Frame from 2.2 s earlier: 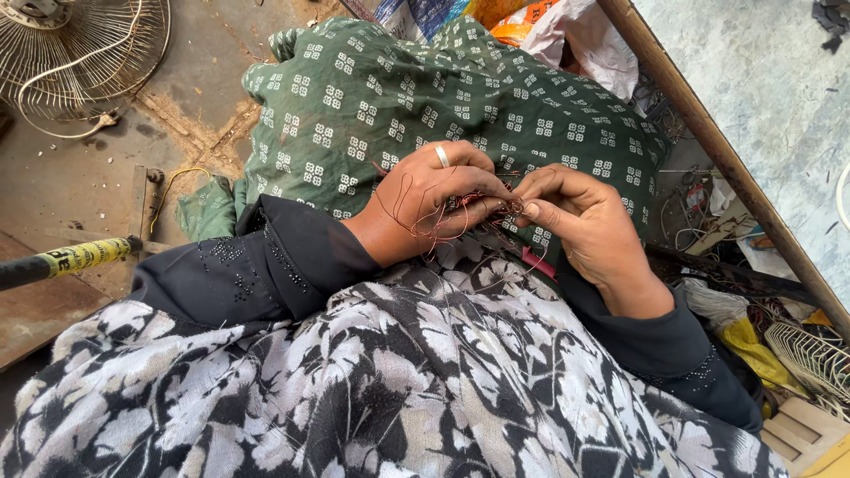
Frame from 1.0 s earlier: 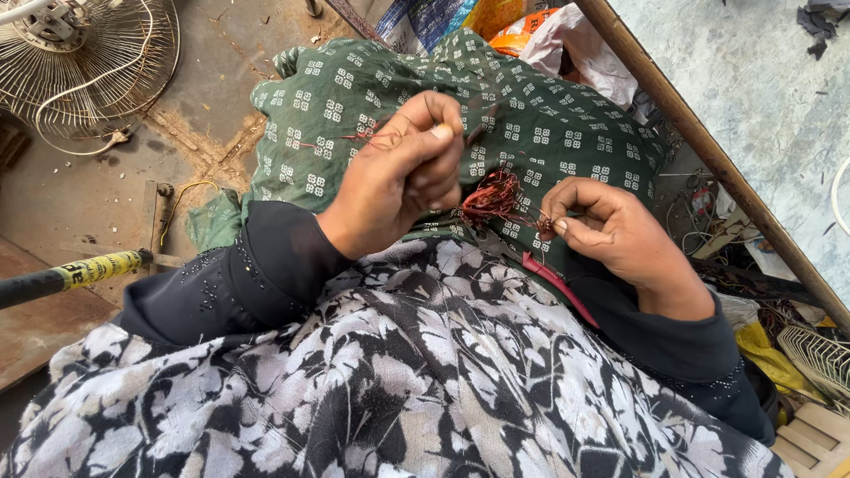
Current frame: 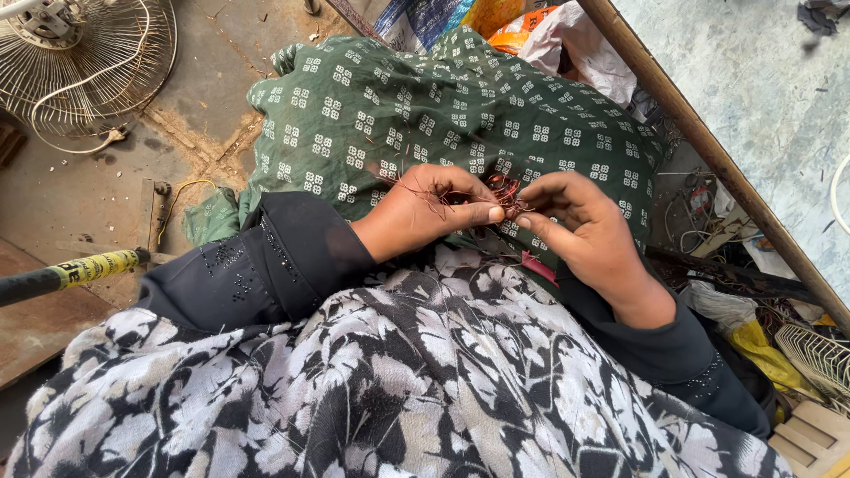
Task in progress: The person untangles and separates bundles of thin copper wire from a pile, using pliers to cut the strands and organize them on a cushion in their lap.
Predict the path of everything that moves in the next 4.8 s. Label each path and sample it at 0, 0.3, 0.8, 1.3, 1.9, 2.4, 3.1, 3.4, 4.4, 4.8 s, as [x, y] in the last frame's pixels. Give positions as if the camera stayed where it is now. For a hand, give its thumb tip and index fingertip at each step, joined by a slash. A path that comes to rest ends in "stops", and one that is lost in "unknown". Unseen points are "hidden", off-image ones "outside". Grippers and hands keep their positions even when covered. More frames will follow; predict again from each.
tangled copper wire bundle: [503, 198] [505, 210] [502, 196] [498, 182] [485, 176] [473, 175] [482, 163] [486, 170] [507, 215] [491, 193]
loose copper wire strands: [428, 197] [426, 186] [440, 194] [438, 192] [439, 179] [457, 196] [448, 202] [449, 208] [444, 212] [447, 206]
left hand: [496, 216]/[495, 211] [495, 214]/[496, 213] [501, 216]/[498, 227] [500, 207]/[516, 208] [495, 204]/[516, 214] [506, 219]/[513, 236] [509, 214]/[534, 198] [514, 220]/[529, 210] [509, 231]/[513, 226] [513, 223]/[511, 221]
right hand: [526, 223]/[526, 193] [525, 231]/[516, 203] [560, 198]/[556, 193] [536, 231]/[516, 211] [523, 231]/[509, 219] [511, 236]/[507, 239] [527, 210]/[533, 186] [547, 206]/[546, 186] [554, 218]/[544, 209] [519, 234]/[528, 221]

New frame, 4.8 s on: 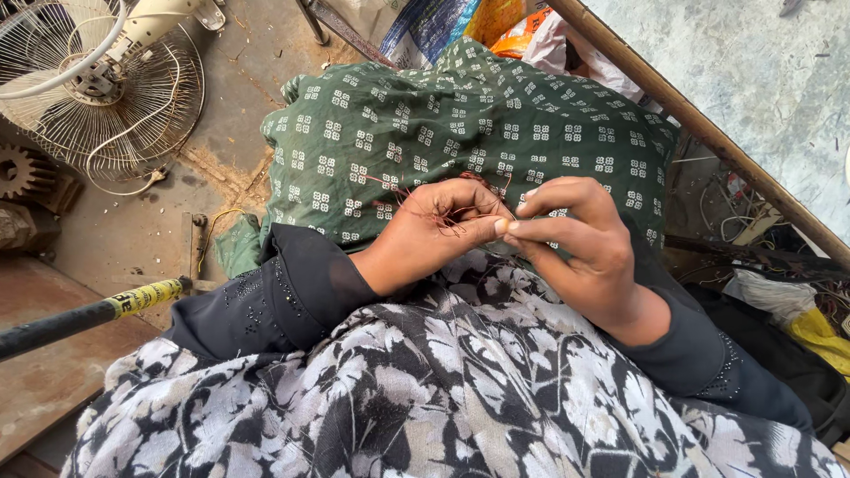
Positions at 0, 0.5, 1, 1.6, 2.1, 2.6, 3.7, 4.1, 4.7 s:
tangled copper wire bundle: [478, 199] [495, 212] [460, 194] [455, 185] [448, 190] [450, 179] [463, 219] [460, 210] [468, 211]
loose copper wire strands: [438, 215] [432, 206] [438, 219] [429, 202] [432, 210] [449, 234] [451, 222] [451, 228] [430, 213]
left hand: [503, 227]/[503, 225] [502, 224]/[509, 216] [508, 240]/[503, 226] [494, 222]/[499, 213] [508, 239]/[499, 224] [505, 243]/[505, 232] [499, 233]/[500, 232] [507, 251]/[499, 240] [502, 230]/[510, 220]
right hand: [509, 238]/[515, 225] [556, 218]/[558, 211] [539, 226]/[535, 215] [507, 255]/[494, 240] [532, 231]/[540, 220] [519, 226]/[516, 210] [548, 228]/[542, 215] [576, 200]/[584, 193] [606, 237]/[599, 165]

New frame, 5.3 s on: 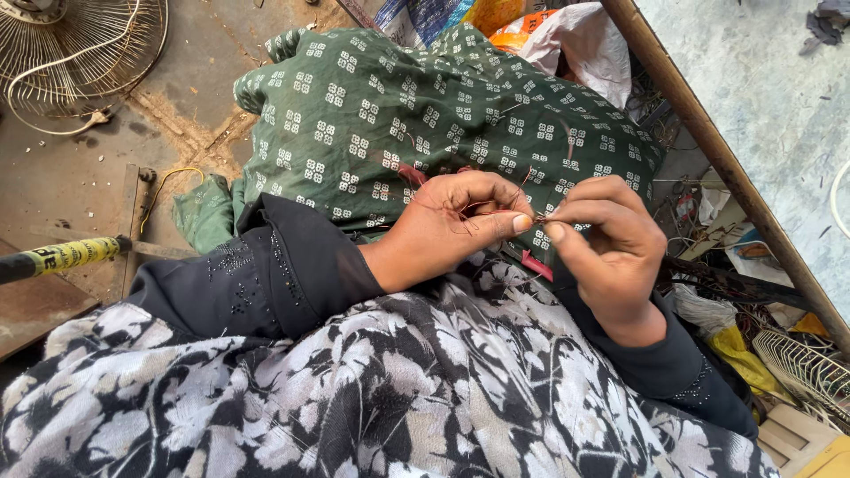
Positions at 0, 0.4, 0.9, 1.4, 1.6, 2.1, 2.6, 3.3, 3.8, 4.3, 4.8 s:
tangled copper wire bundle: [485, 203] [485, 203] [490, 213] [489, 212] [490, 210] [488, 208] [496, 226] [500, 222] [491, 204] [488, 220] [486, 206]
loose copper wire strands: [449, 208] [452, 206] [450, 195] [447, 182] [448, 185] [437, 167] [446, 173] [445, 180] [463, 198] [472, 227] [463, 195]
left hand: [522, 222]/[526, 217] [518, 219]/[521, 211] [505, 203]/[510, 196] [503, 197]/[506, 192] [502, 200]/[503, 192] [492, 180]/[495, 178] [503, 196]/[511, 198] [506, 204]/[514, 202] [513, 219]/[518, 203] [501, 226]/[504, 209] [510, 222]/[512, 213]
right hand: [554, 228]/[558, 217] [543, 235]/[547, 214] [541, 233]/[541, 229] [567, 229]/[564, 236] [536, 229]/[541, 229] [574, 264]/[576, 263] [666, 194]/[629, 205] [541, 223]/[548, 222] [570, 197]/[569, 191] [531, 216]/[537, 206] [534, 222]/[541, 191]

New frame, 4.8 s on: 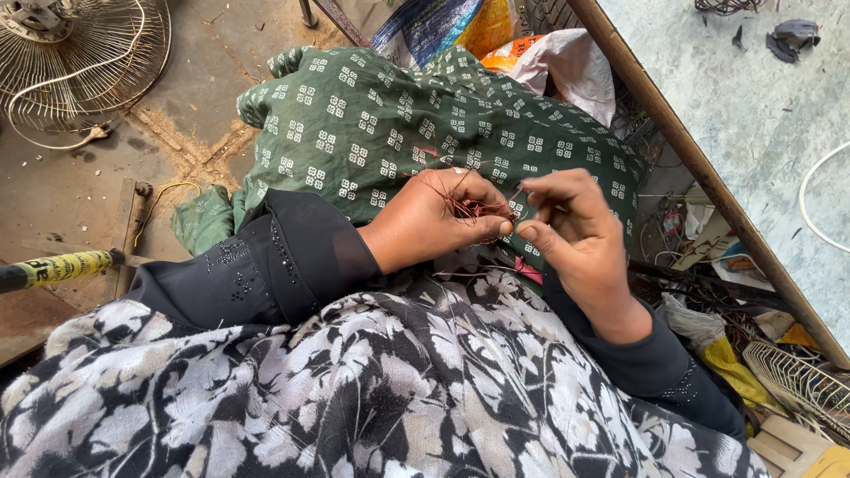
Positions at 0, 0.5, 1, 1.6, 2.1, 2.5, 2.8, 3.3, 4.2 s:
tangled copper wire bundle: [481, 212] [474, 220] [463, 176] [485, 237] [494, 234] [499, 237] [498, 234] [492, 229] [491, 234]
loose copper wire strands: [458, 202] [439, 161] [404, 121] [415, 145] [432, 164] [431, 165] [437, 168] [438, 163] [436, 171]
left hand: [504, 228]/[506, 220] [494, 170]/[493, 162] [470, 149]/[475, 146] [480, 171]/[483, 171] [484, 197]/[486, 208] [485, 204]/[488, 216] [488, 201]/[497, 214] [489, 194]/[499, 201] [497, 215]/[503, 189]
right hand: [527, 227]/[533, 198] [581, 192]/[574, 193] [795, 37]/[801, 8] [512, 207]/[510, 187] [514, 232]/[515, 196] [519, 217]/[520, 203] [521, 224]/[513, 216] [527, 214]/[536, 190] [519, 220]/[521, 203]

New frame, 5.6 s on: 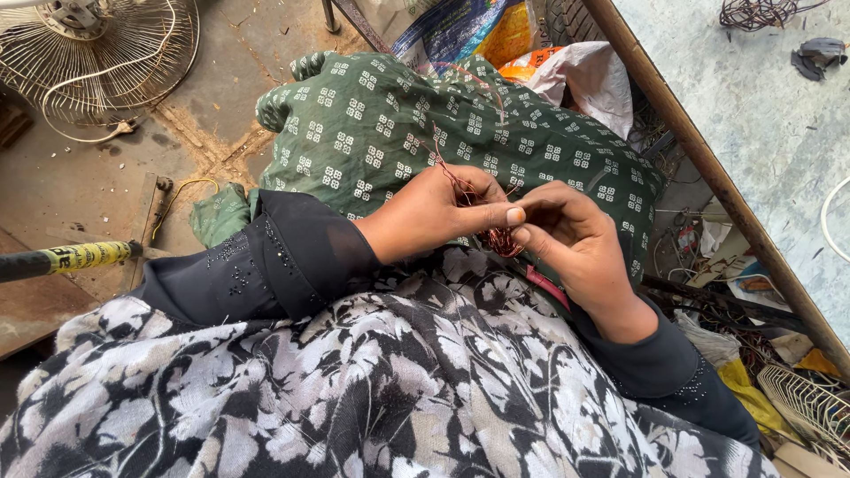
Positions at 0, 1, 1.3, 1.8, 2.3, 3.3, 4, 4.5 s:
tangled copper wire bundle: [502, 239] [500, 246] [488, 245] [486, 231] [485, 232] [494, 227] [485, 238] [476, 220]
loose copper wire strands: [457, 186] [456, 187] [458, 194] [453, 199] [456, 193] [479, 201] [463, 196] [459, 190]
left hand: [513, 216]/[500, 226] [514, 224]/[521, 226] [518, 227]/[524, 232] [510, 229]/[521, 227] [513, 222]/[520, 219] [523, 236]/[525, 242] [513, 221]/[517, 228] [510, 221]/[510, 223]
right hand: [521, 233]/[519, 210] [554, 212]/[552, 208] [562, 201]/[562, 196] [543, 214]/[542, 208] [533, 227]/[528, 208] [580, 186]/[577, 183] [566, 202]/[566, 196] [543, 239]/[546, 233]

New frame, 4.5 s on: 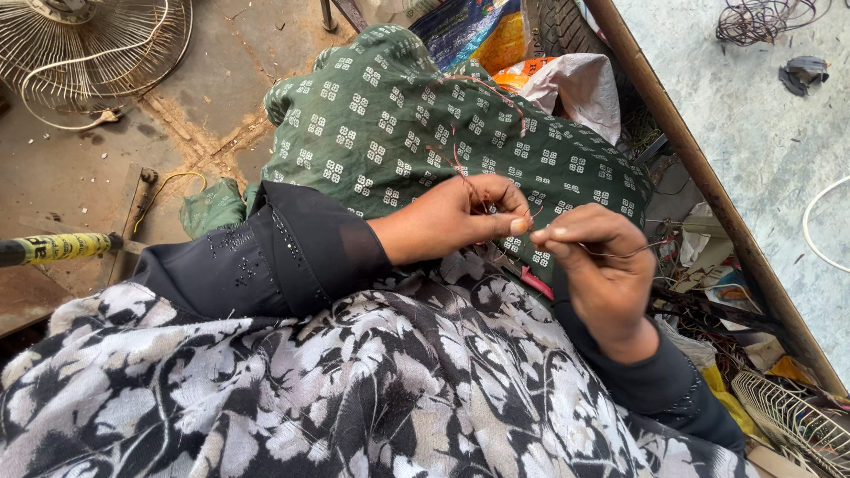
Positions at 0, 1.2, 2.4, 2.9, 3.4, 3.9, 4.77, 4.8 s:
tangled copper wire bundle: [489, 223] [488, 232] [484, 225] [486, 225] [492, 218] [510, 231] hidden hidden
loose copper wire strands: [471, 193] [468, 187] [458, 174] [457, 170] [451, 157] [454, 154] [465, 174] [463, 171]
left hand: [520, 227]/[519, 229] [522, 219]/[526, 225] [520, 185]/[528, 187] [515, 186]/[519, 191] [509, 178]/[513, 182] [513, 186]/[521, 184] [521, 204]/[527, 199] [520, 200]/[527, 194]
right hand: [555, 246]/[559, 240] [548, 223]/[543, 214] [538, 228]/[532, 208] [579, 184]/[569, 181] [574, 220]/[566, 208] [576, 238]/[568, 230] [545, 227]/[542, 209] [547, 227]/[545, 208]

